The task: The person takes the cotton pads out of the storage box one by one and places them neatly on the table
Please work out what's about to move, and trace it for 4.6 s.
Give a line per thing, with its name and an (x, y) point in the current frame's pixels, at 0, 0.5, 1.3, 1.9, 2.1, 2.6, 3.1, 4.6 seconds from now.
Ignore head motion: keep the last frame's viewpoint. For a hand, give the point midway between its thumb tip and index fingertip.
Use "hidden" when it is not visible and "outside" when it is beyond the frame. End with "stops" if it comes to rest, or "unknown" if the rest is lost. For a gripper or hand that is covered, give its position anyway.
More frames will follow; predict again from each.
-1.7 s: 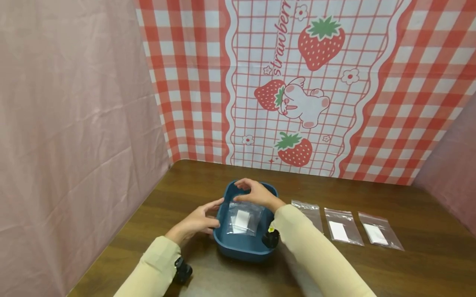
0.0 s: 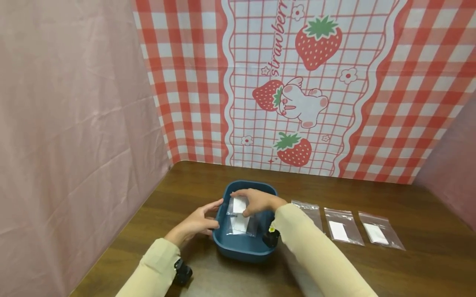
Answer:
cotton pad in clear zip bag: (239, 205) (250, 212) (295, 241) (315, 264) (319, 267) (319, 271) (316, 280) (316, 280)
right hand: (241, 204) (250, 210) (287, 237) (307, 258) (311, 261) (310, 270) (306, 257) (278, 213)

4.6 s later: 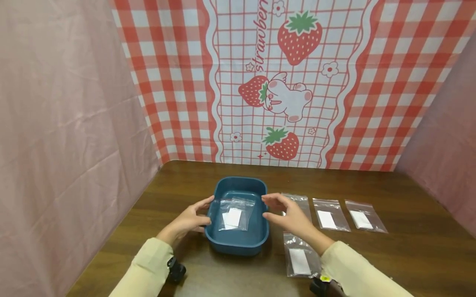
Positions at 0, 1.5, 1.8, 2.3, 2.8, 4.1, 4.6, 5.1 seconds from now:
cotton pad in clear zip bag: (237, 214) (237, 214) (237, 214) (235, 215) (234, 214) (233, 204) (232, 202) (246, 217)
right hand: (267, 205) (237, 177) (234, 182) (233, 209) (237, 214) (234, 206) (233, 204) (244, 218)

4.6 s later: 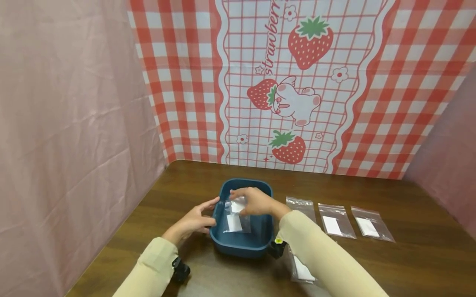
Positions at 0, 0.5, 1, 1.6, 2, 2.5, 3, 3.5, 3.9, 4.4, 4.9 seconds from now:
cotton pad in clear zip bag: (238, 204) (253, 220) (281, 238) (317, 253) (339, 263) (344, 265) (342, 261) (341, 256) stops
right hand: (239, 206) (250, 221) (276, 237) (313, 256) (340, 268) (343, 272) (342, 269) (334, 252) (321, 234) (306, 220) (291, 208)

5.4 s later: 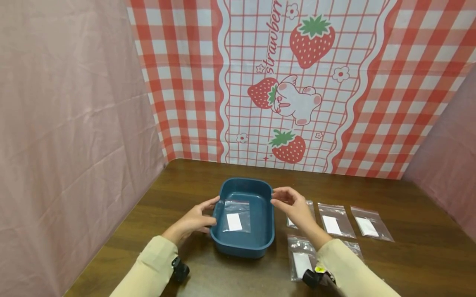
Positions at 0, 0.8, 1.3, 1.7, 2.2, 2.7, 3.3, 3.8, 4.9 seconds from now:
cotton pad in clear zip bag: (236, 217) (236, 217) (236, 217) (236, 217) (235, 217) (233, 214) (232, 210) (236, 204) (279, 218)
right hand: (277, 195) (259, 176) (246, 180) (235, 203) (239, 220) (238, 213) (239, 204) (244, 198) (287, 212)

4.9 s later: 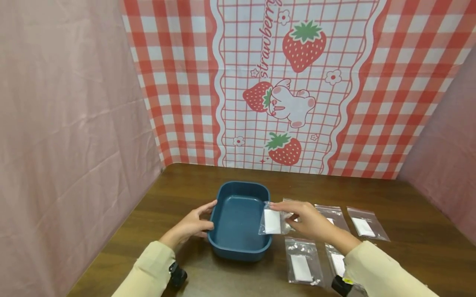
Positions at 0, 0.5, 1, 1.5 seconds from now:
cotton pad in clear zip bag: (274, 219) (306, 232) (347, 253) (385, 268)
right hand: (282, 213) (316, 226) (353, 244) (385, 256)

